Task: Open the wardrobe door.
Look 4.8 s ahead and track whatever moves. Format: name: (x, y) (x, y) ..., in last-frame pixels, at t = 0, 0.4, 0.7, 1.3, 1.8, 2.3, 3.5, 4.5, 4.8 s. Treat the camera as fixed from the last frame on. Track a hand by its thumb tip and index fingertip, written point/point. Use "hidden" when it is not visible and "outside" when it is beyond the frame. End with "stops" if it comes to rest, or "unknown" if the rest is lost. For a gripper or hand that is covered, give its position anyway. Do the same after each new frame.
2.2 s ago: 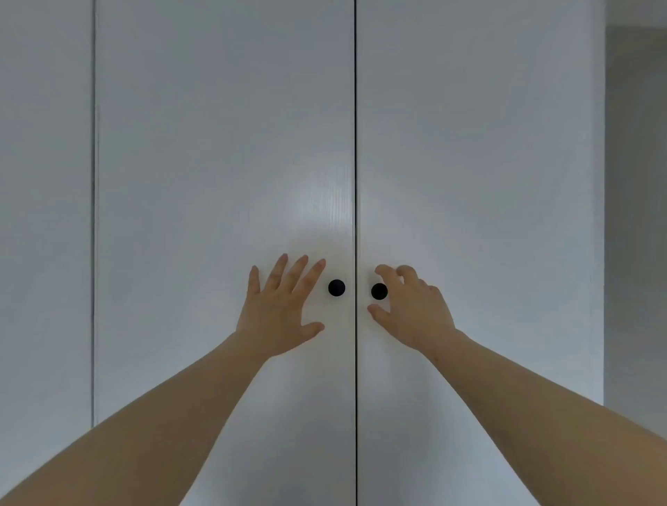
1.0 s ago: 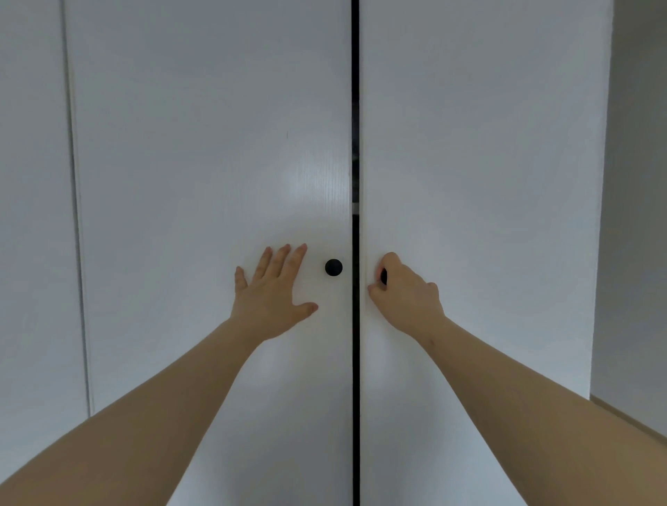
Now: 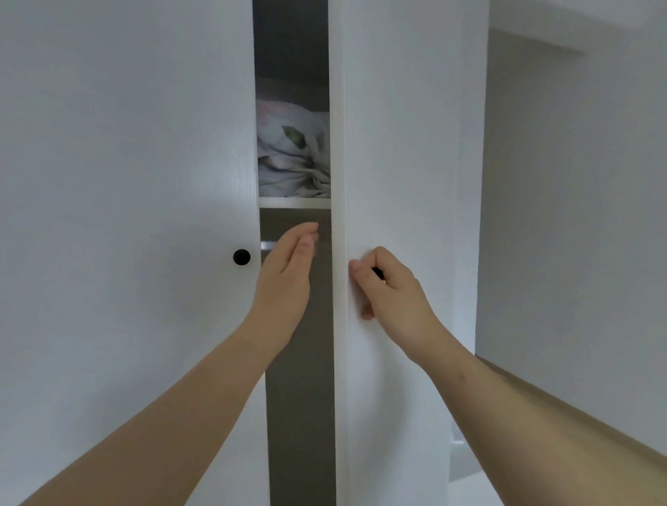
white wardrobe door with black knob: (399, 240) (467, 256) (516, 250) (544, 254) (548, 252) stops
white wardrobe door with black knob: (120, 240) (120, 240) (120, 240) (120, 240) (120, 240) (120, 240) (102, 249) outside outside
left hand: (307, 235)/(324, 224) (440, 256)/(457, 235) (571, 288)/(591, 234) outside (553, 310)/(562, 280) (295, 280)/(296, 276) (182, 262)/(197, 267) unknown
right hand: (352, 256)/(362, 281) (508, 260)/(502, 285) (646, 258)/(586, 271) outside (664, 305)/(622, 286) (351, 297)/(347, 285) (237, 279)/(204, 263) unknown

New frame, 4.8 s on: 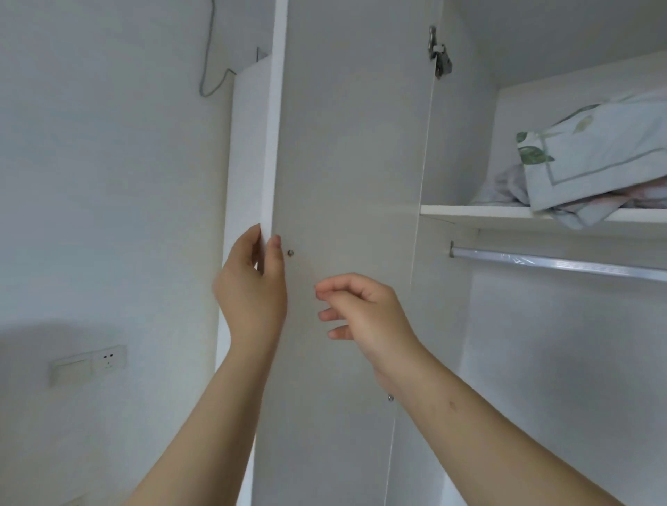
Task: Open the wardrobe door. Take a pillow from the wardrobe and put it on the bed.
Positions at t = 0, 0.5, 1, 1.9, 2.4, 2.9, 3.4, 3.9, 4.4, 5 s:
white wardrobe door with black knob: (344, 250) (335, 256) (493, 93) stops
pale floral pillow: (610, 146) (610, 146) (610, 146) (610, 146) (610, 146) outside outside outside outside outside
left hand: (269, 236)/(274, 243) (243, 263)/(244, 244) (397, 276)/(412, 247) outside outside (626, 164)/(619, 122) (618, 152)/(614, 108) outside (651, 167)/(646, 130) outside
right hand: (324, 287)/(312, 286) (324, 306)/(314, 303) (426, 302)/(413, 296) outside outside outside outside outside outside outside

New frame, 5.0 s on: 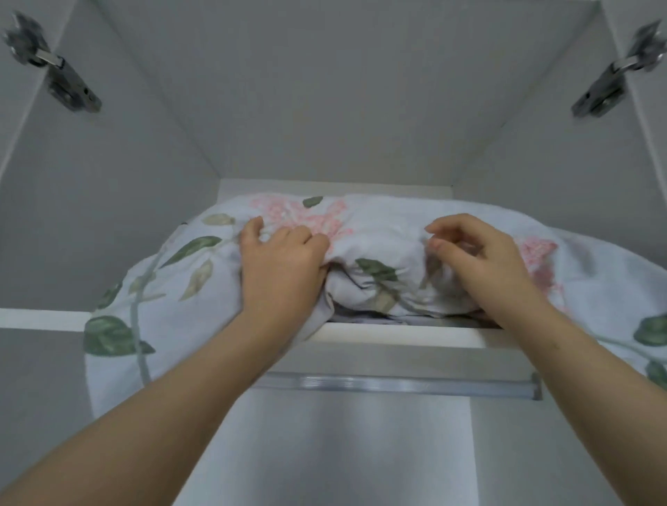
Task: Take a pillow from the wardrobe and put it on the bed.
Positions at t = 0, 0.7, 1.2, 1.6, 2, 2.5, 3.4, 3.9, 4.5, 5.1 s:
pale floral pillow: (380, 250) (367, 249) (362, 200) (364, 255) (377, 266) (453, 262) (378, 290) (404, 242) hidden hidden
left hand: (320, 262)/(312, 266) (335, 298)/(311, 229) (319, 268)/(273, 170) (302, 287)/(314, 245) (287, 303)/(302, 277) (289, 358)/(317, 319) (348, 242)/(319, 222) (347, 241)/(297, 290) outside unknown
right hand: (424, 241)/(422, 236) (438, 244)/(455, 235) (478, 170)/(503, 181) (490, 234)/(517, 265) (499, 251)/(526, 284) (592, 336)/(620, 370) (393, 246)/(423, 248) (444, 304)/(488, 350) outside unknown

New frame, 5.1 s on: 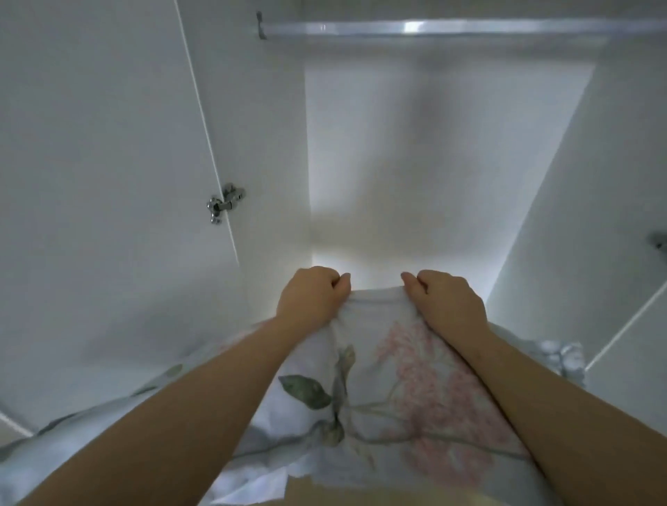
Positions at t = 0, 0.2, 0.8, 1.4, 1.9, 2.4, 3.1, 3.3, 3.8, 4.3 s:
pale floral pillow: (365, 376) (328, 436) (312, 485) outside outside hidden hidden hidden hidden hidden
left hand: (345, 268)/(326, 295) (310, 342)/(294, 367) (277, 417)/(264, 439) outside outside unknown
right hand: (406, 266)/(428, 298) (364, 335)/(384, 363) (321, 388)/(347, 403) (200, 485)/(232, 488) outside outside outside outside unknown

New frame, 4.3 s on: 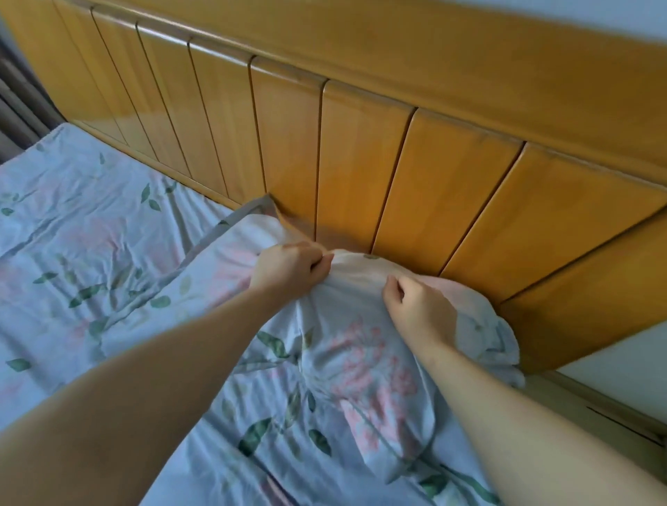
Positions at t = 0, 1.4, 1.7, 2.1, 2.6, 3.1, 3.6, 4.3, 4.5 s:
pale floral pillow: (323, 329) (336, 348) (351, 351) (349, 351) (362, 354) (361, 355) (340, 352) (321, 344) (323, 342)
left hand: (328, 255)/(305, 273) (374, 347)/(359, 323) (394, 361)/(375, 334) (439, 367)/(423, 338) (451, 355)/(455, 350) (417, 349)/(426, 328) (320, 350)/(312, 310) (287, 329)/(292, 308) (290, 326)/(293, 323)
right hand: (390, 275)/(396, 302) (428, 342)/(421, 337) (502, 387)/(507, 394) (456, 389)/(448, 380) (487, 425)/(505, 435) (485, 401)/(492, 387) (352, 371)/(369, 340) (353, 347)/(358, 357) (350, 345)/(361, 358)

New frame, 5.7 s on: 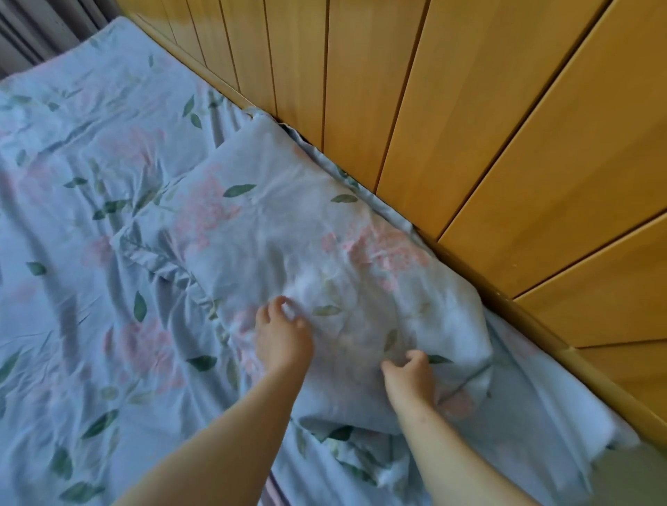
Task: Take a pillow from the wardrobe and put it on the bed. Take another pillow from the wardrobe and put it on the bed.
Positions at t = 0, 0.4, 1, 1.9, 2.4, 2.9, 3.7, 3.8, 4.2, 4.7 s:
pale floral pillow: (313, 271) (309, 286) (304, 292) (282, 267) (282, 267) (282, 267) hidden hidden hidden hidden
left hand: (293, 316)/(283, 297) (307, 420)/(292, 424) (342, 492)/outside outside unknown
right hand: (384, 359)/(404, 354) (405, 431)/(421, 437) outside outside unknown

